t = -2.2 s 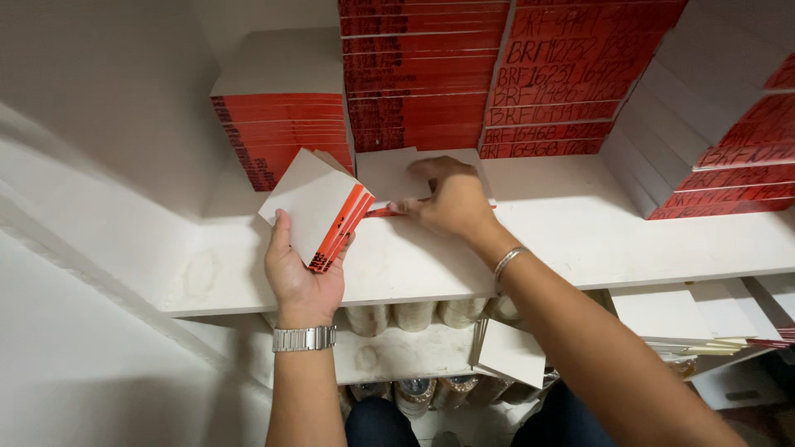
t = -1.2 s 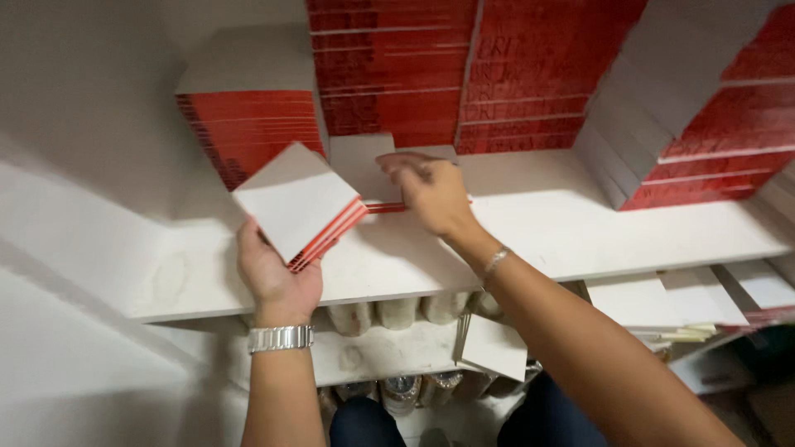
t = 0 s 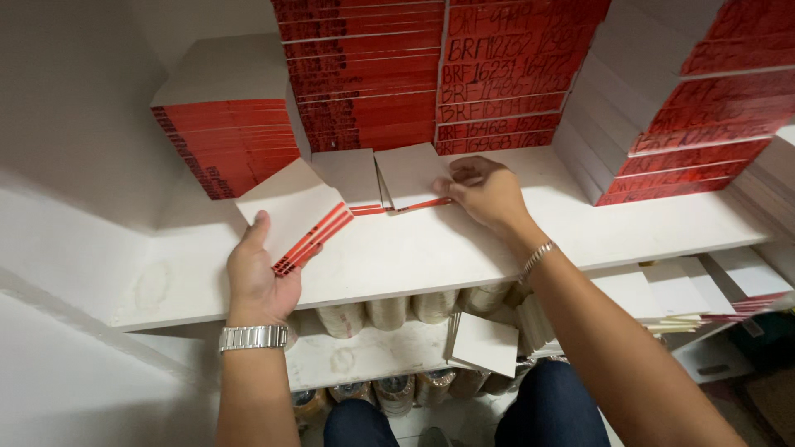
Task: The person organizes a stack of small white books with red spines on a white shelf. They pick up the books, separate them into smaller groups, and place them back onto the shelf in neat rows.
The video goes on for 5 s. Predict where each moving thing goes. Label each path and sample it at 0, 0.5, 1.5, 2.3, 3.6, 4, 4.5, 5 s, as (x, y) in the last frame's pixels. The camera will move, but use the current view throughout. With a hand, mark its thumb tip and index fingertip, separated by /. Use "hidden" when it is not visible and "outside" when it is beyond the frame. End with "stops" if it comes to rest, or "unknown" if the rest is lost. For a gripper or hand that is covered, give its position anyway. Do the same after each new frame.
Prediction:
bunch of white books with red spines: (294, 216) (303, 217) (274, 210) (287, 211) stops
small white book with red spine: (414, 176) (408, 176) (394, 155) (394, 155) (397, 173) (398, 176) (393, 178) (390, 173)
left hand: (261, 214)/(275, 208) (271, 210)/(281, 203) (242, 215)/(258, 215) (245, 211)/(258, 206) (248, 212)/(269, 206) stops
right hand: (437, 188)/(451, 170) (419, 205)/(440, 181) (358, 215)/(354, 183) (361, 192)/(362, 180) (409, 199)/(411, 200) (410, 208)/(408, 206) (406, 205)/(389, 183) (415, 209)/(397, 191)

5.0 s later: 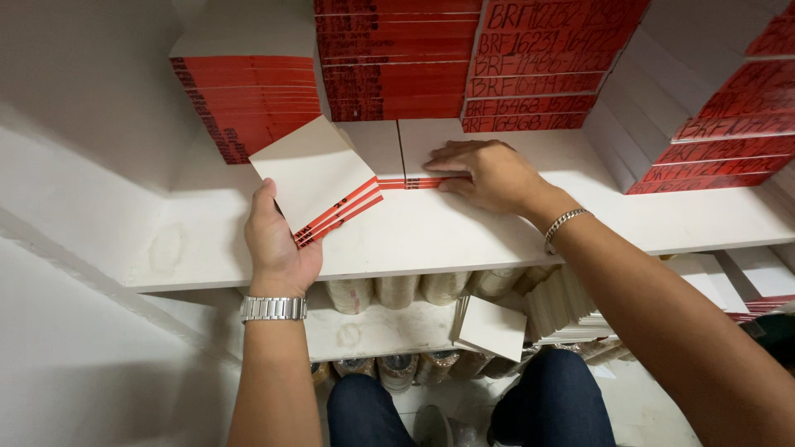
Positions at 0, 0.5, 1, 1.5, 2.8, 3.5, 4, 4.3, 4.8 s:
bunch of white books with red spines: (314, 179) (308, 174) (306, 174) (317, 176) (300, 177) (305, 179) (284, 181) (320, 185) (319, 185)
small white book with red spine: hidden hidden hidden hidden hidden hidden (338, 175) (405, 126) (443, 138)
left hand: (271, 180)/(292, 173) (270, 181)/(289, 179) (265, 179)/(290, 179) (274, 177)/(288, 170) (250, 173)/(273, 179) (255, 185)/(282, 179) (283, 179)/(281, 165) (286, 183)/(273, 166) (301, 189)/(282, 166)
right hand: (442, 186)/(425, 166) (420, 185)/(408, 154) (392, 184)/(385, 165) (402, 132)/(396, 125) (383, 181)/(389, 141) (381, 175)/(383, 149) (373, 172)/(381, 171) (440, 137)/(451, 127) (462, 153)/(486, 141)

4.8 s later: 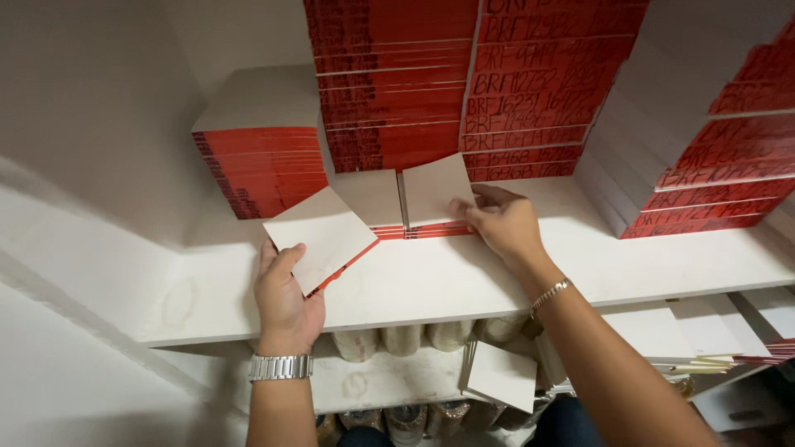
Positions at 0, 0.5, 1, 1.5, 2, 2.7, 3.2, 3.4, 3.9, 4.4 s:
bunch of white books with red spines: (320, 238) (325, 240) (324, 242) (326, 234) (373, 218) (370, 196) (366, 198) stops
left hand: (302, 244)/(285, 222) (302, 244)/(296, 233) (302, 244)/(294, 229) (304, 240)/(294, 220) (314, 226)/(311, 216) (321, 230)/(308, 212) (322, 227)/(310, 213) (322, 229)/(307, 217) (325, 259)/(317, 237) (619, 346)/(590, 326)
right hand: (454, 205)/(477, 191) (442, 224)/(468, 191) (450, 221)/(450, 205) (438, 225)/(443, 207) (403, 225)/(406, 200) (385, 222)/(386, 197) (376, 224)/(376, 206) (377, 229)/(380, 205) (697, 292)/(694, 283) (694, 351)/(691, 342)

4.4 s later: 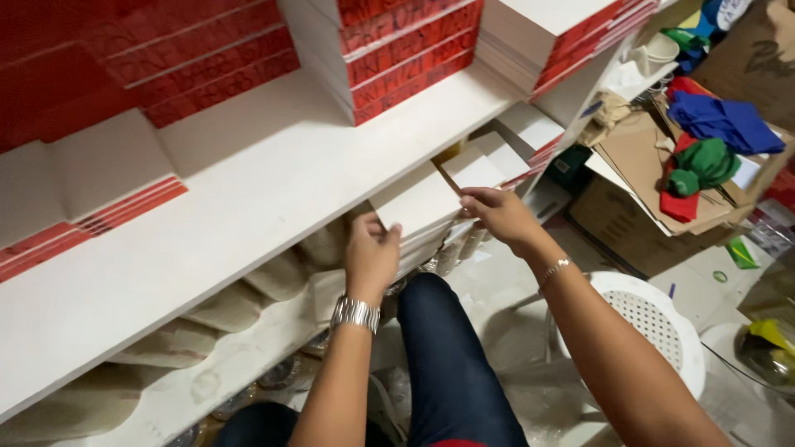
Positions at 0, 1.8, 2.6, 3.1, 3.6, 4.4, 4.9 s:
second bunch of white books with red spines: (416, 205) (49, 332) outside outside outside outside outside
small white book with red spine: hidden hidden outside (83, 170) (47, 183) (31, 186) (13, 175)
left hand: (399, 227)/(376, 219) (80, 378)/(55, 323) outside outside outside outside outside
right hand: (460, 200)/(461, 192) (132, 365)/(123, 289) outside/(38, 198) (139, 154)/(173, 124) (118, 204)/(154, 139) (119, 188)/(127, 139) (107, 158)/(118, 138)

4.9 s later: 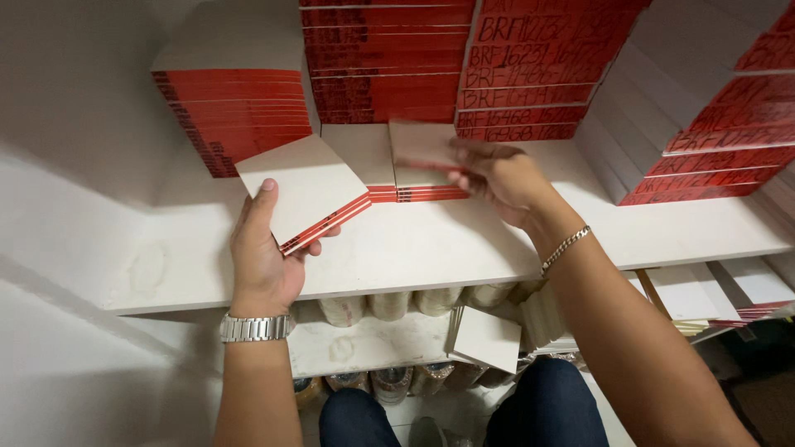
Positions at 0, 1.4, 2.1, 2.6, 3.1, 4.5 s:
second bunch of white books with red spines: (303, 194) (297, 189) (283, 200) (265, 185) (269, 187) (271, 201)
small white book with red spine: hidden hidden (344, 165) (364, 147) (354, 152) (358, 143)
left hand: (270, 178)/(280, 187) (244, 174)/(279, 190) (271, 180)/(280, 185) (223, 186)/(260, 188) (226, 186)/(264, 191) (271, 180)/(278, 174)
right hand: (456, 154)/(454, 142) (386, 188)/(391, 163) (372, 154)/(378, 159) (379, 157)/(398, 139) (370, 187)/(383, 149) (359, 178)/(366, 178)

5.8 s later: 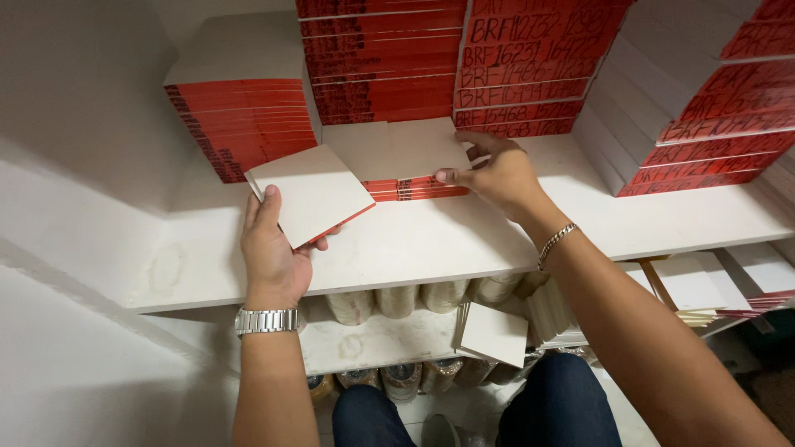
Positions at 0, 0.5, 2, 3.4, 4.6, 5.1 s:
second bunch of white books with red spines: (311, 195) (311, 195) (289, 190) (292, 193) (407, 137) (426, 144)
small white book with red spine: (425, 149) (427, 149) (427, 127) (427, 127) hidden hidden
small white book with red spine: hidden hidden (370, 133) (351, 148) stops
left hand: (272, 185)/(281, 181) (262, 187)/(282, 189) (264, 196)/(270, 188) (264, 194)/(271, 190) (300, 192)/(298, 174) (311, 198)/(305, 178)
right hand: (441, 176)/(461, 138) (436, 176)/(460, 136) (393, 139)/(402, 134) (374, 171)/(387, 136) (427, 149)/(437, 129) (450, 146)/(459, 129)

